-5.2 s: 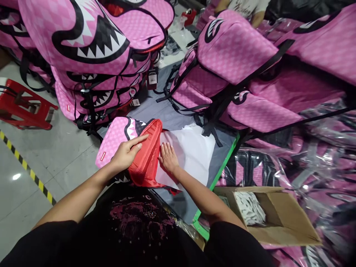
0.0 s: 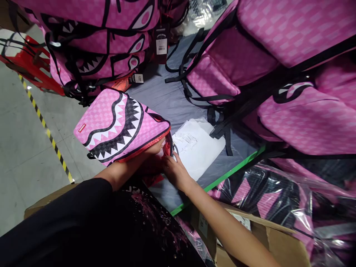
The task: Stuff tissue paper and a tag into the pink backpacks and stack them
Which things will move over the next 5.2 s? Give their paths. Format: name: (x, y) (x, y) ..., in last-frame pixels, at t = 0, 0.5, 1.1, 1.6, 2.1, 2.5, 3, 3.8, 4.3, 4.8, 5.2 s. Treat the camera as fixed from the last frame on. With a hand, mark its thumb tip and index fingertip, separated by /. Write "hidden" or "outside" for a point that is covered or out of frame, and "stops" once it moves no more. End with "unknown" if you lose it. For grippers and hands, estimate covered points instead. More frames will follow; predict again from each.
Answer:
pink shark-mouth backpack: (123, 133) (124, 134) (122, 140) (124, 141) (124, 133) (125, 131) (122, 131) (122, 133) (121, 135) (119, 137) (40, 165)
left hand: (164, 145)/(167, 136) (158, 152)/(163, 142) (139, 192)/(147, 186) (94, 137)/(91, 122) (126, 159)/(134, 155) (139, 156)/(139, 152) (139, 156)/(140, 154) (123, 149)/(134, 142) (111, 160)/(124, 153) (109, 159)/(122, 152) (55, 192)/(70, 135)
right hand: (163, 165)/(162, 168) (165, 164)/(162, 166) (153, 168)/(151, 165) (139, 179)/(141, 172) (131, 163)/(139, 160) (132, 162)/(141, 159) (134, 156)/(137, 156) (133, 164)/(138, 162) (116, 173)/(120, 165) (155, 190)/(153, 181) outside

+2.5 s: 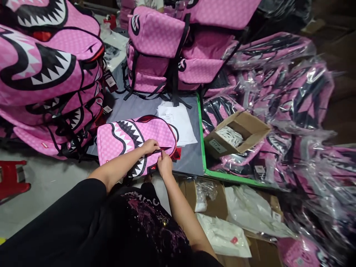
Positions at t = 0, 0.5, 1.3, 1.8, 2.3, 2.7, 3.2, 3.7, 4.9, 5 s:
pink shark-mouth backpack: (137, 145) (134, 147) (137, 146) (137, 149) (138, 150) (155, 143) (144, 152) (153, 152) (145, 126) (143, 127)
left hand: (160, 149)/(158, 148) (161, 149)/(159, 149) (147, 156)/(148, 146) (147, 170)/(150, 157) (145, 171)/(149, 158) (163, 172)/(145, 132) (107, 147)/(118, 136) (154, 114)/(147, 126) (130, 91)/(127, 111) (125, 90)/(125, 109)
right hand: (161, 156)/(163, 150) (158, 152)/(159, 151) (164, 155)/(164, 152) (159, 175)/(156, 169) (190, 151)/(183, 151) (167, 161)/(162, 166) (175, 100)/(185, 102) (178, 113)/(183, 116) (177, 78)/(174, 86) (177, 85)/(174, 97)

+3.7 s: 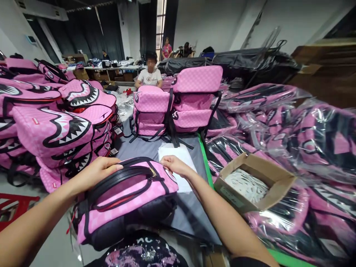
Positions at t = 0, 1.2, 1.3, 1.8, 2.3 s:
pink shark-mouth backpack: (127, 200) (127, 175) (126, 175) (132, 175) (132, 174)
left hand: (124, 166)/(123, 174) (108, 150)/(111, 161) (106, 149)/(110, 159) (122, 151)/(118, 152) (125, 150)/(122, 157)
right hand: (159, 161)/(164, 163) (146, 139)/(147, 143) (141, 146)/(142, 153) (133, 164)/(139, 170) (139, 164)/(137, 170)

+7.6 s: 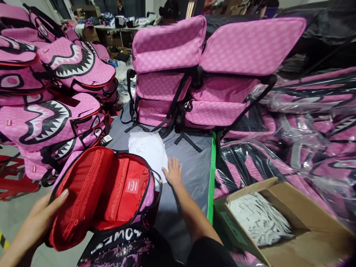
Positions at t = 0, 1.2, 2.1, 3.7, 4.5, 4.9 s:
pink shark-mouth backpack: (103, 191) (94, 197) (93, 194) (86, 192) (104, 199) (105, 194)
open cardboard box of white packets: (273, 226) (193, 209) (214, 147) stops
left hand: (73, 188)/(75, 184) (87, 192)/(92, 186) (83, 184)/(83, 166) (49, 193)/(58, 188) (67, 201)/(64, 199) (71, 196)/(69, 194)
right hand: (165, 167)/(170, 158) (169, 253)/(161, 240) (187, 163)/(185, 160) (104, 179)/(105, 182) unknown

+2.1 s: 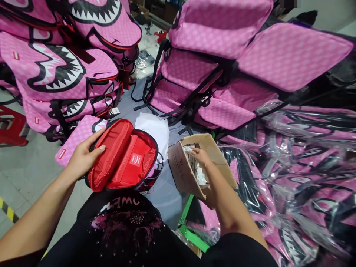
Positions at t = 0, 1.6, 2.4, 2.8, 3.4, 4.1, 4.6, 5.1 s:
pink shark-mouth backpack: (114, 157) (109, 154) (122, 164) (124, 160) stops
left hand: (108, 146)/(105, 130) (77, 146)/(78, 144) (94, 157)/(86, 155) (98, 154)/(89, 152) (100, 151)/(91, 149) stops
right hand: (190, 152)/(189, 149) (122, 147)/(120, 150) unknown

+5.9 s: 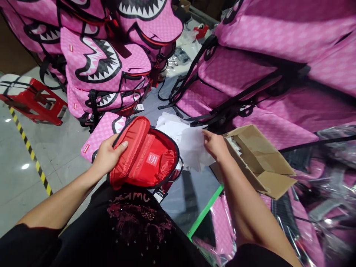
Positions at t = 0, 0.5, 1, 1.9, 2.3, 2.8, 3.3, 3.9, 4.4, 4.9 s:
pink shark-mouth backpack: (132, 154) (112, 147) (115, 143) (115, 141) (117, 138) (118, 138) (119, 138) (126, 146) (130, 151) (132, 152)
white tissue paper sheet: (195, 147) (165, 150) (154, 164) (164, 162) (161, 165) (161, 160) (161, 159) (156, 159) stops
left hand: (130, 142)/(129, 137) (125, 138)/(129, 133) (120, 136)/(124, 132) (118, 134)/(122, 133) (118, 133)/(121, 133) (120, 133)/(123, 134) (120, 134)/(124, 133) (111, 135)/(111, 128) (132, 146)/(133, 149) (152, 165)/(154, 151)
right hand: (205, 139)/(201, 131) (139, 158)/(137, 153) (133, 168)/(134, 157) (148, 161)/(151, 145) (146, 162)/(149, 147) (144, 169)/(148, 153) (141, 172)/(142, 156) (136, 169)/(135, 155) (153, 160)/(155, 155) (166, 160)/(165, 161)

